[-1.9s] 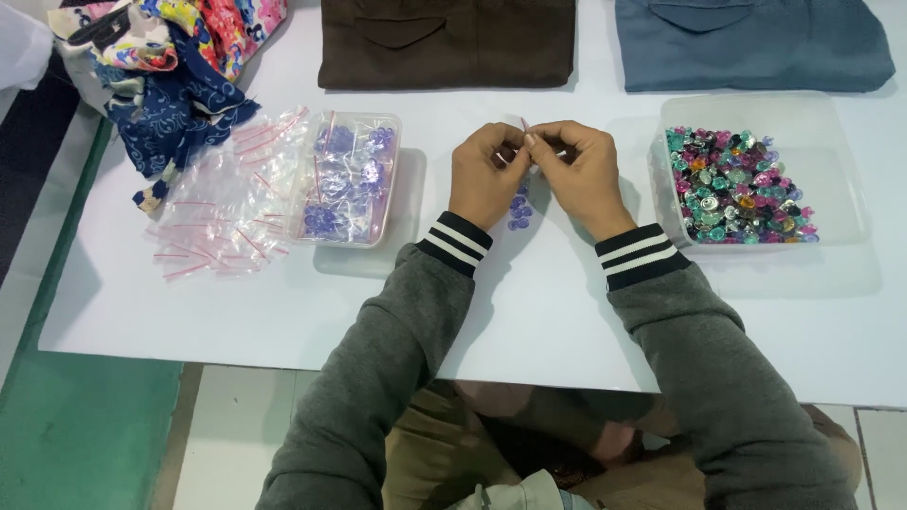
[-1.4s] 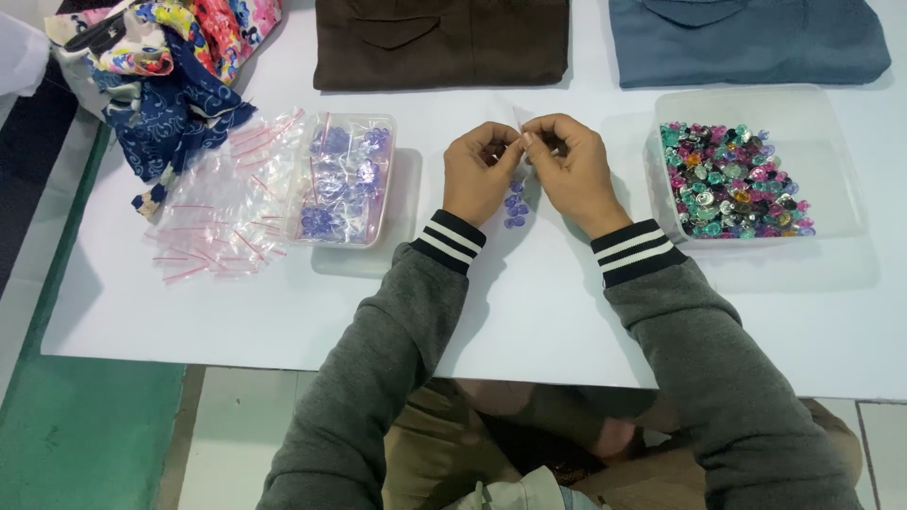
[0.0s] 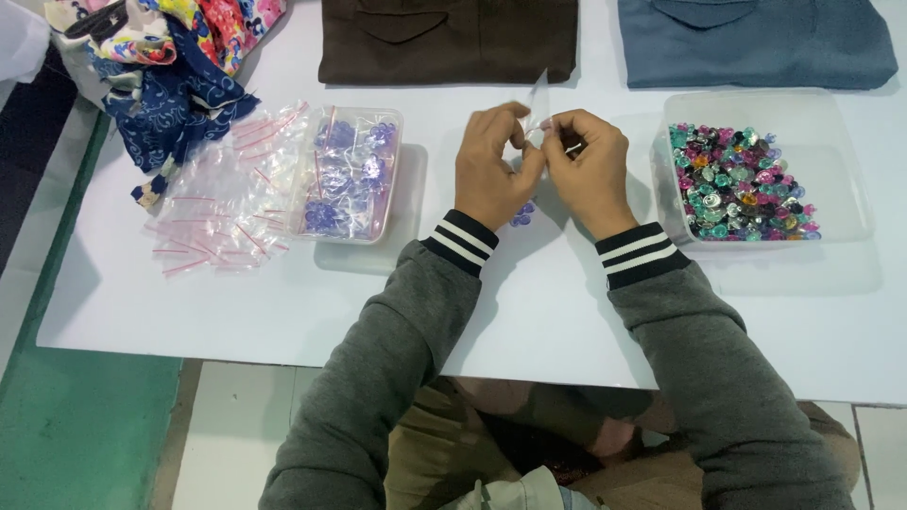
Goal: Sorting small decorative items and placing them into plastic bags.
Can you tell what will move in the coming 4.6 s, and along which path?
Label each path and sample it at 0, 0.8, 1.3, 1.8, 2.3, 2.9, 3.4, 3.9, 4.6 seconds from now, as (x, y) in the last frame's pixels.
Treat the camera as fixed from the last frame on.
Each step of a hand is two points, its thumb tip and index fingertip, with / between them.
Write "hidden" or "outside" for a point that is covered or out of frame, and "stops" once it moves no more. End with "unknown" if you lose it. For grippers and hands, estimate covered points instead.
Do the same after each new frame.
small clear zip bag: (537, 111) (532, 152) (543, 144) (528, 137) (508, 124) (501, 123) (529, 128) (509, 116) (513, 119)
left hand: (527, 144)/(520, 150) (538, 168)/(549, 126) (547, 166)/(551, 117) (538, 150)/(535, 112) (530, 133)/(513, 97) (525, 135)/(505, 97) (554, 148)/(532, 100) (536, 126)/(514, 88) (540, 129)/(519, 90)
right hand: (552, 131)/(545, 132) (547, 143)/(533, 138) (549, 135)/(541, 131) (560, 122)/(540, 120) (521, 185)/(525, 174) (538, 149)/(537, 145) (558, 115)/(553, 97) (564, 196)/(531, 176) (539, 209)/(533, 195)

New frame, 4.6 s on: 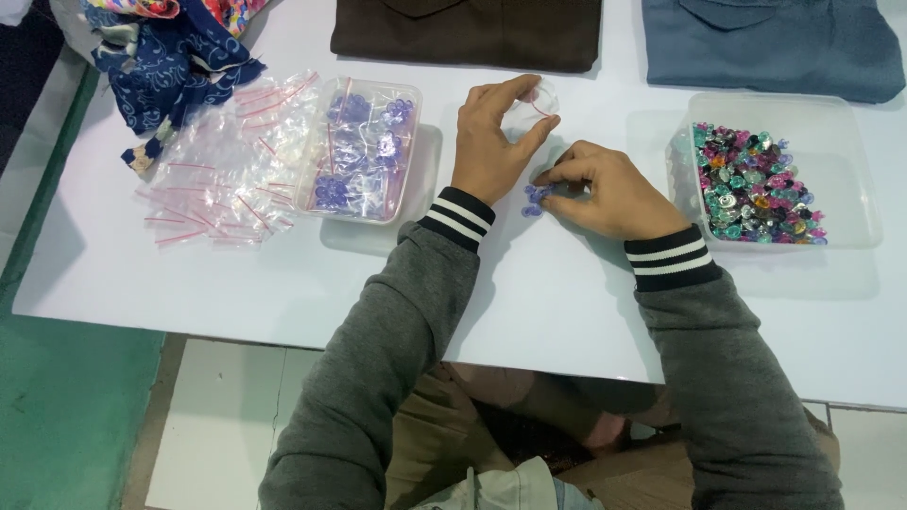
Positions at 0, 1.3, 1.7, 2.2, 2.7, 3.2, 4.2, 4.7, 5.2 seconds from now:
small clear zip bag: (529, 111) (513, 97) (521, 102) (532, 107) (540, 112) (546, 112) (529, 95) (535, 99) (566, 123)
translucent purple button: (533, 211) (533, 211) (533, 211) (533, 211) (533, 211) (533, 211) (533, 211) (529, 208) (593, 107)
left hand: (555, 124)/(538, 80) (543, 102)/(517, 64) (551, 109)/(528, 68) (558, 120)/(539, 76) (562, 123)/(544, 80) (570, 126)/(553, 79) (556, 103)/(533, 64) (562, 108)/(539, 65) (584, 142)/(574, 92)
right hand: (548, 205)/(542, 190) (560, 184)/(531, 163) (551, 208)/(529, 201) (563, 174)/(554, 165) (599, 190)/(607, 186) (604, 234)/(605, 230) (567, 158)/(570, 141) (541, 217)/(537, 204) (594, 118)/(598, 100)

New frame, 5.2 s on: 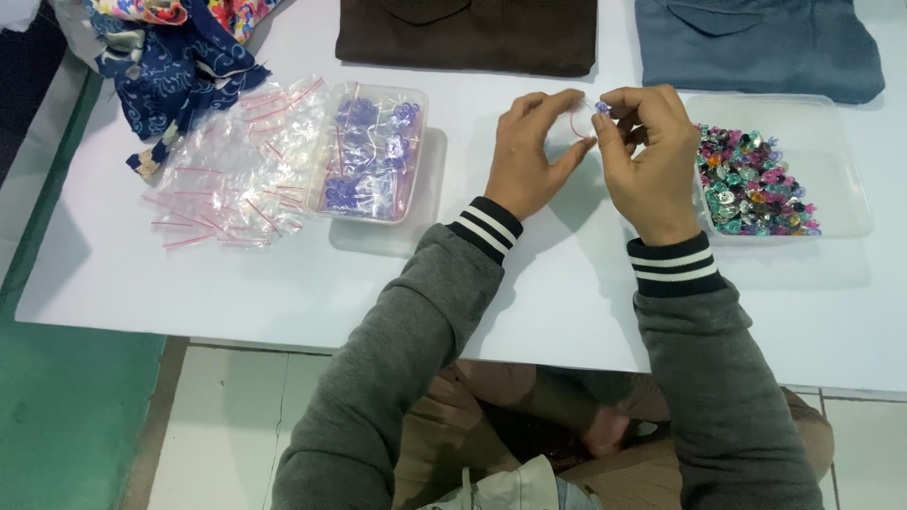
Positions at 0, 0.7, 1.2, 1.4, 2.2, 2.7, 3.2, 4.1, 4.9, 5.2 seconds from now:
small clear zip bag: (571, 126) (568, 140) (528, 90) (552, 99) (529, 57) (551, 84) (533, 83) (541, 97) (550, 88) (550, 84)
left hand: (588, 144)/(579, 96) (585, 150)/(583, 103) (557, 100)/(530, 57) (575, 109)/(553, 62) (553, 74)/(523, 28) (571, 97)/(548, 56) (545, 90)/(527, 45) (561, 114)/(544, 61) (556, 104)/(547, 78) (546, 97)/(536, 71)
right hand: (600, 120)/(604, 102) (590, 123)/(587, 119) (578, 147)/(574, 142) (513, 166)/(519, 128) (500, 141)/(503, 110) (509, 98)/(511, 65) (537, 101)/(536, 73) (558, 108)/(551, 107) (572, 84)/(574, 79) (588, 66)/(588, 73)

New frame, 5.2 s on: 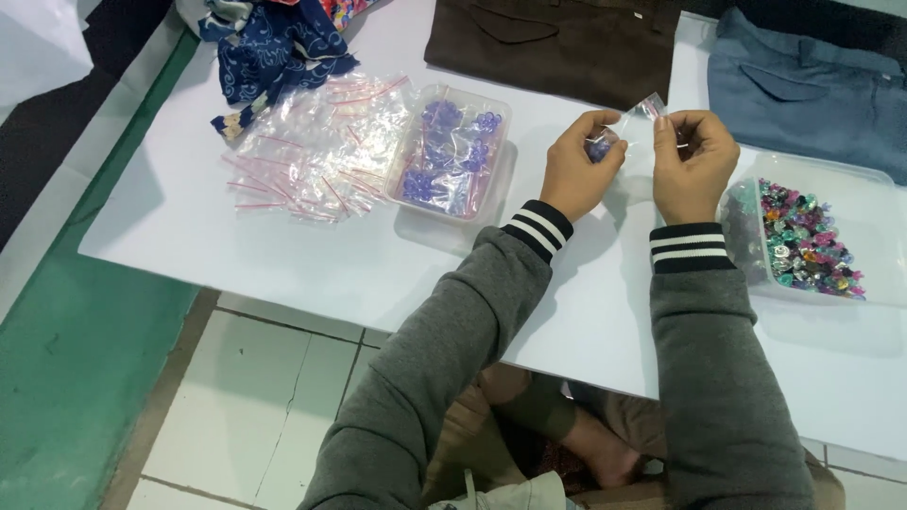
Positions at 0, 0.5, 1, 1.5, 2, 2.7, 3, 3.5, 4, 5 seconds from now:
small clear zip bag: (628, 130) (601, 129) (453, 104) (454, 111) (468, 126) stops
left hand: (622, 142)/(616, 117) (593, 138)/(586, 95) (441, 106)/(438, 75) (444, 135)/(442, 95) (573, 223)/(576, 184) (622, 236)/(648, 203) (715, 244)/(756, 223) (733, 245)/(787, 232) (733, 256)/(781, 225) (748, 257)/(791, 229)
right hand: (667, 120)/(666, 127) (645, 131)/(641, 110) (482, 121)/(477, 114) (473, 136)/(462, 117) (584, 184)/(588, 158) (631, 291)/(638, 254) (845, 272)/(806, 262) (805, 257)/(779, 240) (796, 262)/(822, 242) (846, 266)/(837, 268)

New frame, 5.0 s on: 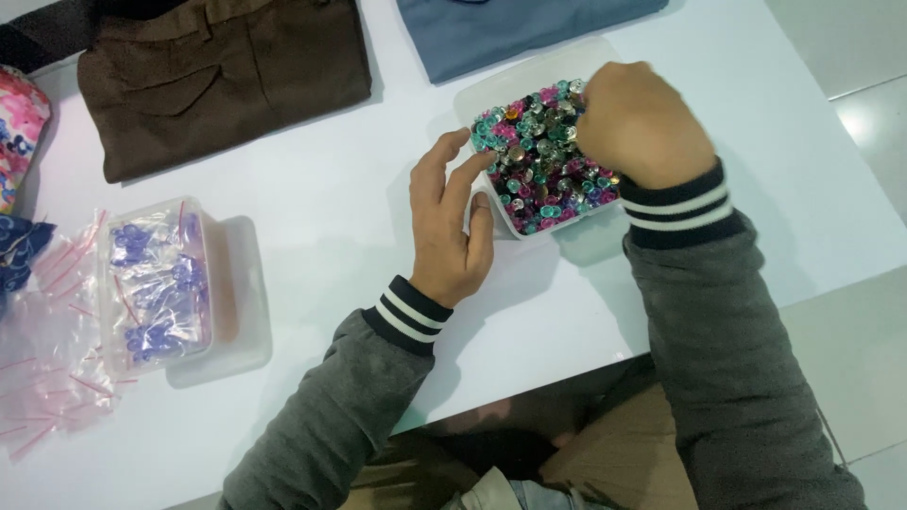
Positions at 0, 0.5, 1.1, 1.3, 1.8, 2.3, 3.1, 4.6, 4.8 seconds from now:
left hand: (481, 202)/(493, 156) (476, 202)/(487, 152) (476, 199)/(487, 158) (475, 197)/(485, 154) (475, 200)/(485, 158) (476, 199)/(487, 158) (476, 161)/(495, 139) (492, 113)/(488, 99) (491, 114)/(486, 101)
right hand: (609, 128)/(607, 132) (512, 163)/(497, 125) (524, 155)/(503, 125) (506, 173)/(499, 153) (539, 133)/(523, 122) (544, 129)/(544, 120) (539, 139)/(536, 134) (532, 126)/(520, 113) (541, 143)/(530, 127)

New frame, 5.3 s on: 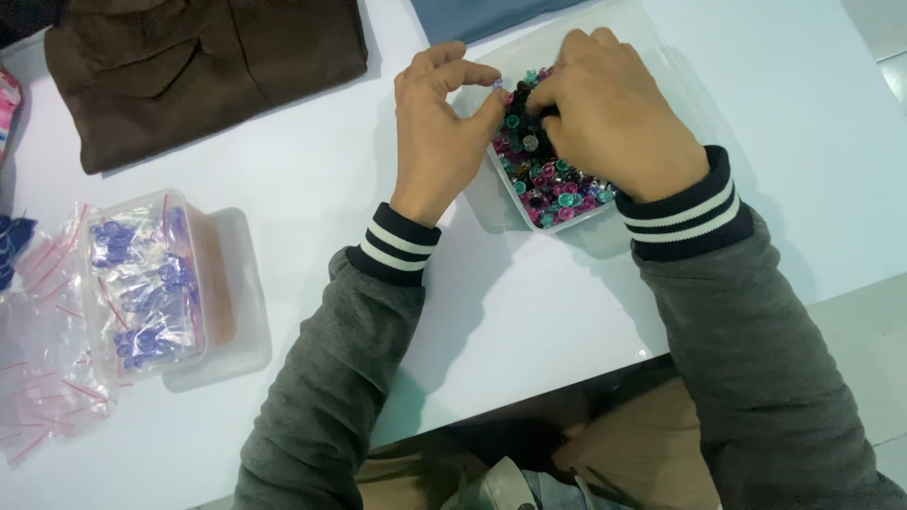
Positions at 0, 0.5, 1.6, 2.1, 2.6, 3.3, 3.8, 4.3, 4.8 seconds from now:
translucent purple button: (499, 84) (495, 84) (495, 86) (503, 93) (493, 84) (450, 133) (354, 203) (353, 186) (353, 188)
translucent purple button: hidden hidden hidden (515, 93) (514, 77) (495, 93) (360, 213) (332, 200) (350, 193)
left hand: (498, 101)/(497, 85) (495, 102)/(493, 85) (496, 105)/(493, 89) (499, 114)/(499, 92) (498, 99)/(493, 84) (457, 138)/(448, 126) (359, 211)/(351, 202) (354, 201)/(348, 188) (352, 198)/(349, 184)
right hand: (557, 113)/(541, 105) (541, 124)/(536, 110) (542, 106)/(534, 91) (530, 106)/(520, 86) (524, 92)/(516, 69) (492, 91)/(489, 87) (362, 210)/(356, 219) (335, 199)/(325, 194) (358, 198)/(349, 188)

